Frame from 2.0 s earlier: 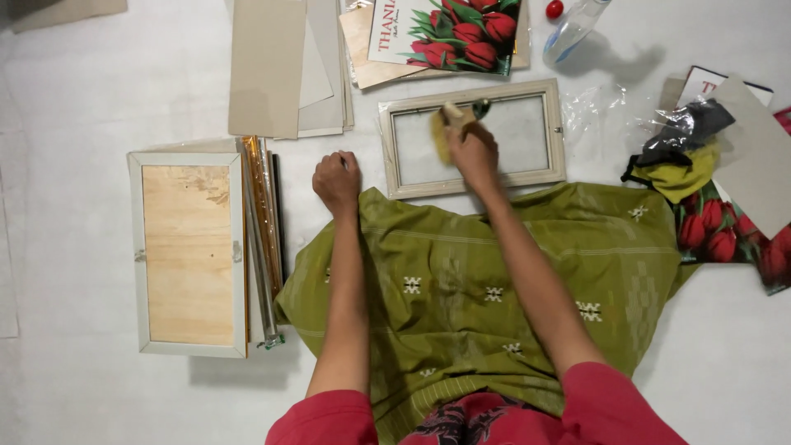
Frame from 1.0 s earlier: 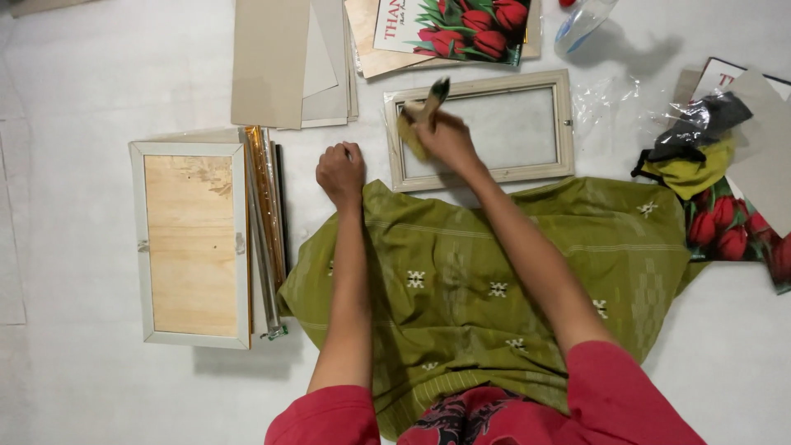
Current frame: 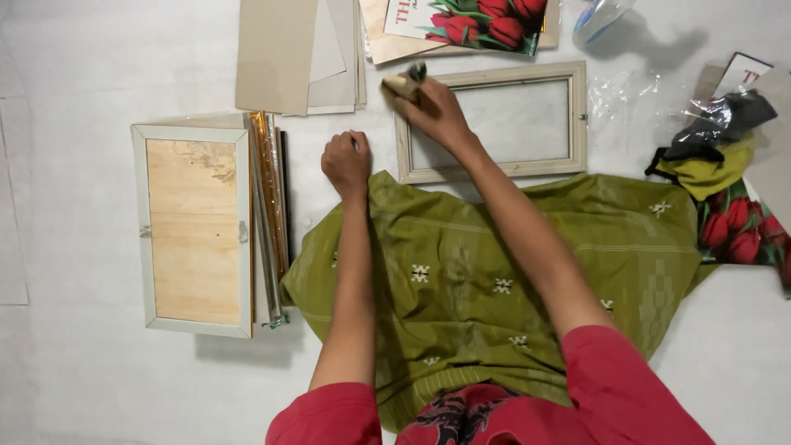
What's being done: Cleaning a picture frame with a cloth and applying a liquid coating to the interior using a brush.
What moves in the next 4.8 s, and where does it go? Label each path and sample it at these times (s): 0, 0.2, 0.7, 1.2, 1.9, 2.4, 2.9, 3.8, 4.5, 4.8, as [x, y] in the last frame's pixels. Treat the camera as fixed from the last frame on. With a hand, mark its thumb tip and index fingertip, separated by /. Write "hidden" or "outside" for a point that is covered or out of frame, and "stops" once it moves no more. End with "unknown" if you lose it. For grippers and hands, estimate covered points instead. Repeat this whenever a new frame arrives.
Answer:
wide wooden paintbrush with green tip: [403, 84] [409, 113] [432, 119] [507, 169] [446, 160] [473, 128] [441, 114] [564, 86] [569, 129] [584, 144]
right hand: [397, 103]/[402, 96] [403, 126]/[407, 117] [419, 135]/[432, 138] [501, 177]/[510, 158] [430, 172]/[439, 141] [466, 136]/[469, 104] [421, 122]/[433, 91] [549, 87]/[563, 88] [551, 137]/[564, 98] [580, 156]/[580, 142]

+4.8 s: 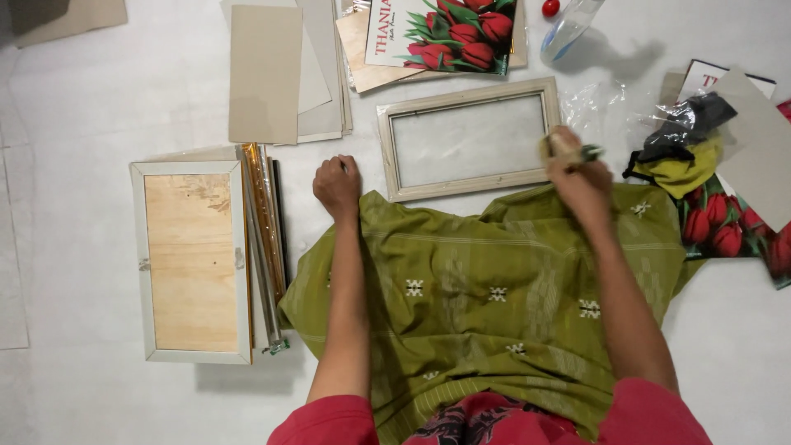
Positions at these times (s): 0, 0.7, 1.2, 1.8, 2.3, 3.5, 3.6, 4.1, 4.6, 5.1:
wide wooden paintbrush with green tip: [561, 152] [407, 199] [400, 186] [409, 182] [375, 129] [568, 162] [553, 169] [425, 194] [581, 161] [388, 203]
right hand: [559, 163]/[557, 150] [402, 218]/[387, 190] [392, 211]/[379, 183] [389, 193]/[399, 170] [363, 144]/[360, 116] [557, 172]/[558, 140] [544, 177]/[545, 149] [419, 204]/[413, 174] [563, 168]/[576, 136] [385, 217]/[373, 187]

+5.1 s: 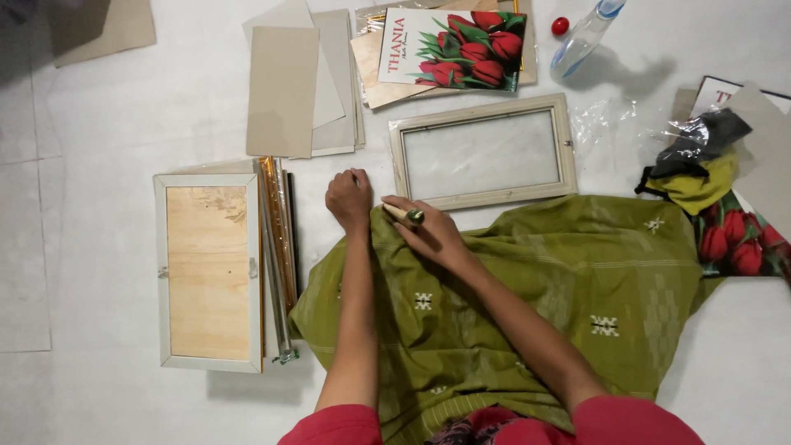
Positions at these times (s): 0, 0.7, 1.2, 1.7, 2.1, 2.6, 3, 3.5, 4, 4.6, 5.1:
wide wooden paintbrush with green tip: [400, 215] [451, 170] [467, 163] [505, 167] [460, 167] [567, 107] [474, 134] [429, 133] [430, 163] [380, 142] [512, 160]
right hand: [396, 229]/[385, 199] [435, 179]/[438, 147] [456, 168]/[466, 133] [505, 181]/[501, 143] [435, 171]/[450, 162] [560, 111]/[572, 76] [466, 153]/[470, 138] [430, 154]/[416, 125] [426, 175]/[424, 153] [396, 157]/[381, 145] [487, 169]/[505, 168]

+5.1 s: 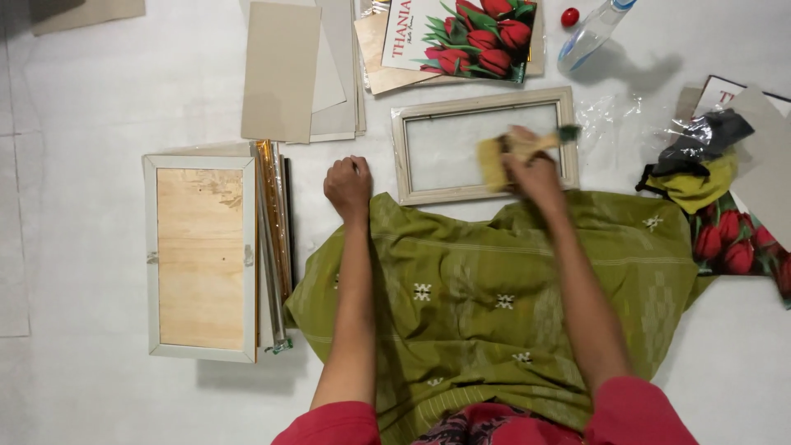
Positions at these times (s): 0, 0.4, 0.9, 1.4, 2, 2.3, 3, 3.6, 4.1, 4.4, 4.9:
wide wooden paintbrush with green tip: [518, 152] [506, 163] [508, 162] [462, 156] [510, 155] [455, 171] [446, 136] [567, 122] [452, 195] [568, 164] [447, 187]
right hand: [492, 161]/[509, 160] [500, 179]/[504, 170] [489, 170]/[497, 167] [461, 170]/[453, 141] [508, 156]/[506, 147] [446, 176]/[446, 153] [446, 149]/[439, 118] [545, 121]/[555, 129] [452, 208]/[441, 172] [547, 170]/[563, 139] [445, 198]/[435, 163]

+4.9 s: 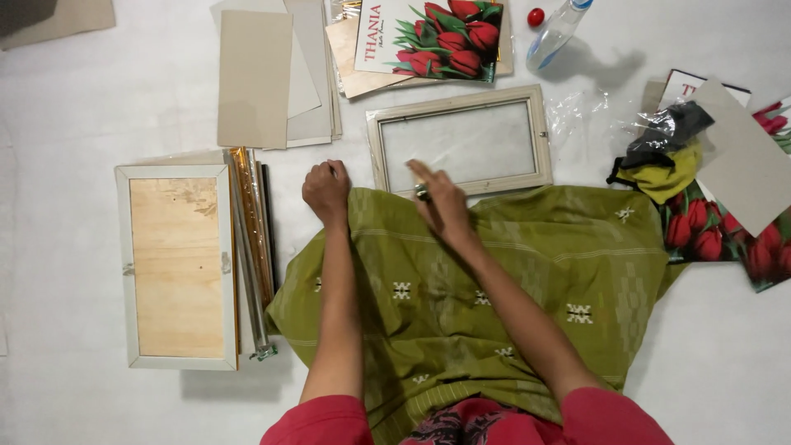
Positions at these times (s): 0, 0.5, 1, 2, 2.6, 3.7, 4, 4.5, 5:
wide wooden paintbrush with green tip: [421, 185] [381, 120] [407, 207] [433, 163] [433, 155] [403, 175] [503, 145] [431, 170] [539, 144]
right hand: [421, 196]/[408, 161] [391, 134]/[362, 114] [408, 220]/[385, 196] [414, 172]/[414, 152] [438, 166]/[425, 137] [400, 184]/[391, 159] [484, 152]/[495, 122] [436, 184]/[421, 156] [519, 152]/[526, 118]

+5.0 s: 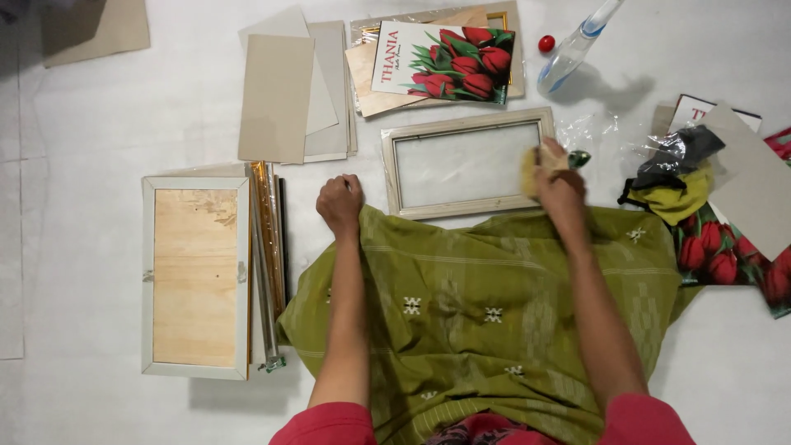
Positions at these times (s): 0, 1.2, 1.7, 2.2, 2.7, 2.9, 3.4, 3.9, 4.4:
wide wooden paintbrush with green tip: [549, 164] [393, 148] [483, 154] [447, 180] [460, 150] [511, 148] [442, 174] [533, 157] [423, 194]
right hand: [529, 171]/[535, 140] [405, 161]/[384, 133] [461, 159]/[468, 162] [444, 195]/[442, 171] [437, 152]/[447, 153] [494, 148]/[507, 123] [447, 188]/[434, 161] [527, 166]/[526, 136] [419, 197]/[412, 176]

